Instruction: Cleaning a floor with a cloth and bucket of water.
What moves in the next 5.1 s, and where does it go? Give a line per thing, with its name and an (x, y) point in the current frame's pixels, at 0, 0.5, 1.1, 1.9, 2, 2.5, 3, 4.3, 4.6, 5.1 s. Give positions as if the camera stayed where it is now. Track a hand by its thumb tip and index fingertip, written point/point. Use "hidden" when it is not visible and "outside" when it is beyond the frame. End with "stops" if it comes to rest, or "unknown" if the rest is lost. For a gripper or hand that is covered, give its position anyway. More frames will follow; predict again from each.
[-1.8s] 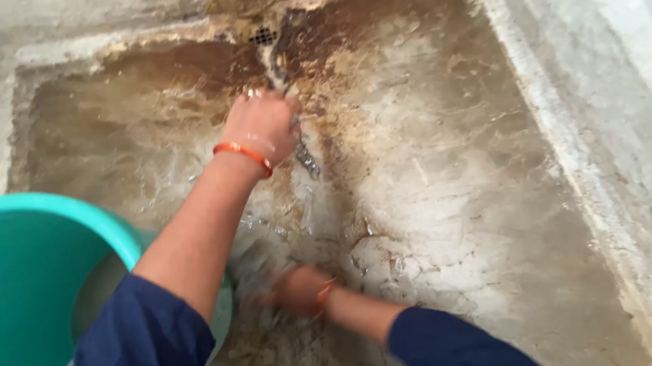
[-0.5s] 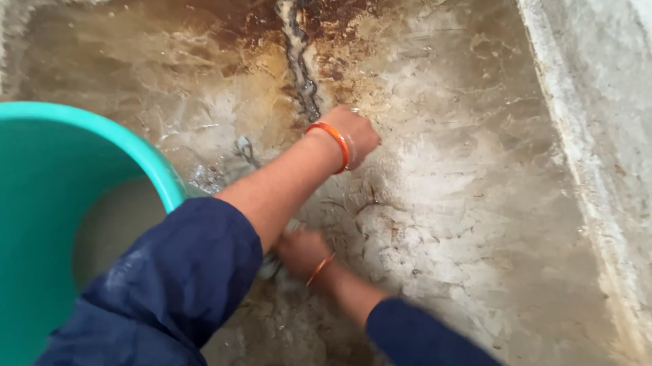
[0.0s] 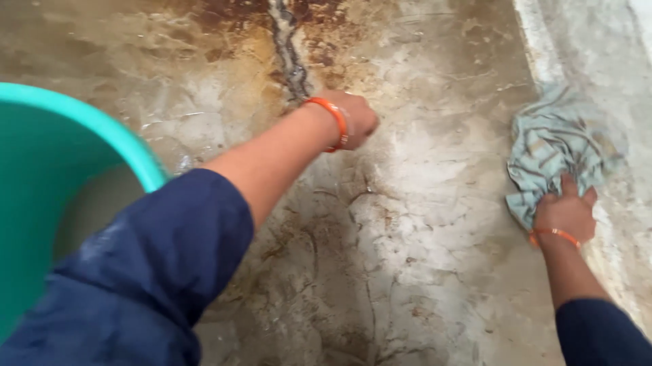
grey-green striped cloth: (558, 153) (252, 268) (571, 227) (578, 362) outside outside outside outside outside (471, 333)
left hand: (357, 133)/(361, 135) (337, 132)/(340, 133) (326, 126)/(332, 124) outside outside/(441, 365) outside (371, 362)/(376, 341) outside outside outside/(470, 360)
right hand: (538, 196)/(555, 170) (273, 303)/(256, 289) (561, 264)/(590, 244) outside outside outside outside outside outside (432, 364)/(428, 347)

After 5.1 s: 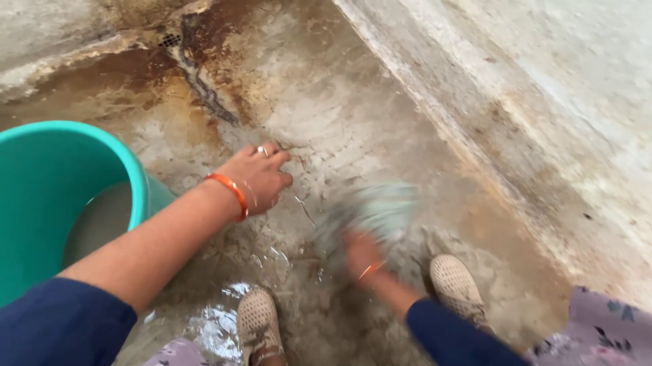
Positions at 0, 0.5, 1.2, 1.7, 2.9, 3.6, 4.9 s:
grey-green striped cloth: (369, 219) (348, 171) (228, 229) (412, 157) (273, 198) (276, 163) (467, 240)
left hand: (274, 199)/(282, 184) (234, 199)/(233, 184) (225, 160)/(232, 153) (209, 165)/(215, 163) (193, 166)/(198, 166) (205, 169)/(205, 174) (473, 189)/(471, 190)
right hand: (352, 250)/(347, 242) (372, 184)/(372, 163) (242, 235)/(234, 233) (396, 189)/(411, 174) (305, 215)/(276, 206) (283, 210)/(273, 196) (427, 254)/(435, 245)

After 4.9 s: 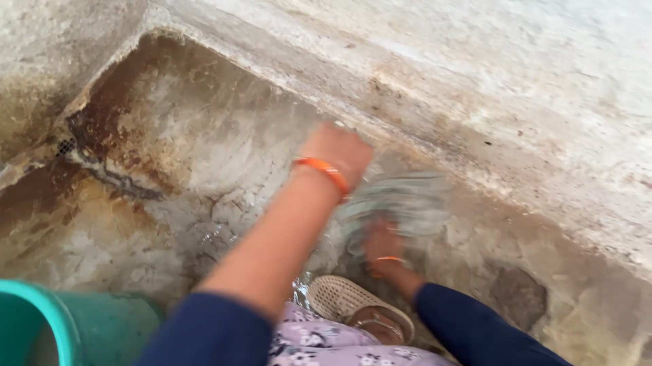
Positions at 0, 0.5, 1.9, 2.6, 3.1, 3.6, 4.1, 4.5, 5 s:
grey-green striped cloth: (392, 208) (499, 235) (553, 319) (577, 298) (464, 273) (633, 278) (628, 256) (564, 346) (447, 319)
left hand: (350, 167)/(351, 168) (342, 212)/(341, 208) (515, 221)/(509, 220) (486, 155)/(489, 145) (486, 189)/(481, 185) (453, 221)/(450, 221) (476, 273)/(469, 274) (463, 281)/(460, 279) (382, 251)/(381, 247)
right hand: (368, 237)/(370, 225) (515, 273)/(525, 246) outside/(577, 332) (588, 302)/(609, 293) (425, 298)/(424, 281) outside (650, 274)/outside outside/(594, 365) (449, 337)/(451, 319)

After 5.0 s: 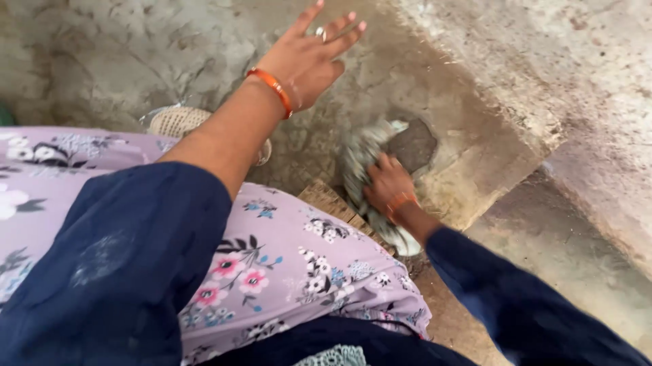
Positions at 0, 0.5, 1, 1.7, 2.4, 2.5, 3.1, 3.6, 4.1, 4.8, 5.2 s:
grey-green striped cloth: (369, 173) (358, 161) (429, 155) (496, 145) (346, 111) (422, 117) (312, 80) (397, 100) (364, 77) (301, 2) (130, 49)
left hand: (322, 76)/(321, 73) (328, 76)/(338, 48) (311, 74)/(314, 52) (271, 58)/(288, 27) (293, 53)/(292, 30) (293, 67)/(291, 53) (266, 69)/(265, 50) (215, 75)/(236, 34) (198, 73)/(208, 35) (144, 81)/(144, 67) (119, 59)/(107, 35)
right hand: (366, 188)/(372, 173) (383, 170)/(369, 147) (395, 157)/(410, 141) (507, 158)/(529, 152) (375, 99)/(378, 96) (444, 124)/(457, 113) (263, 113)/(267, 112) (421, 110)/(427, 85) (331, 107)/(343, 94) (305, 13)/outside (140, 120)/(127, 97)

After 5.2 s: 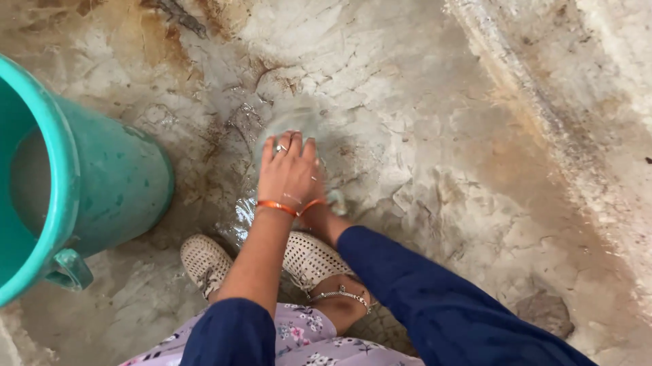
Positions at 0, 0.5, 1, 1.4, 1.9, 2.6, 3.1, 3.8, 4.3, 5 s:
grey-green striped cloth: (306, 127) (360, 92) (609, 286) (569, 253) (460, 153) (577, 240) (547, 230) (629, 341) outside (478, 271)
left hand: (311, 160)/(308, 138) (356, 147)/(340, 114) (512, 161)/(520, 155) (581, 232)/(589, 234) (512, 211)/(512, 212) (484, 226)/(475, 226) (471, 223)/(501, 219) (461, 233)/(494, 224) (474, 234)/(526, 223) (486, 230)/(524, 213)
right hand: (291, 188)/(288, 167) (383, 103)/(381, 75) (594, 303)/(626, 304) (456, 230)/(482, 224) (467, 207)/(489, 197) (514, 219)/(562, 231) (541, 245)/(575, 225) (643, 357)/outside outside (473, 277)/(482, 249)

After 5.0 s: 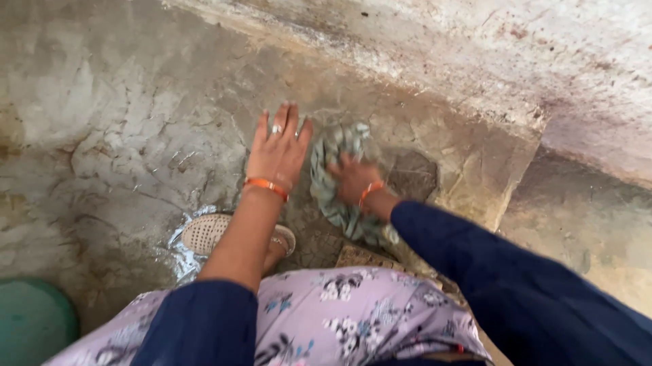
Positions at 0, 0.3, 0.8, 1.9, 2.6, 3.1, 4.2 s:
grey-green striped cloth: (343, 183) (423, 171) (390, 180) (489, 194) (309, 197) (308, 163) (202, 143)
left hand: (293, 149)/(304, 120) (323, 129)/(333, 101) (338, 145)/(350, 119) (310, 158)/(310, 145) (253, 162)/(247, 151) (202, 160)/(196, 149) outside
right hand: (343, 190)/(335, 166) (438, 176)/(453, 150) (373, 210)/(376, 183) (496, 205)/(512, 192) (284, 205)/(274, 185) (324, 155)/(314, 136) (205, 131)/(191, 106)

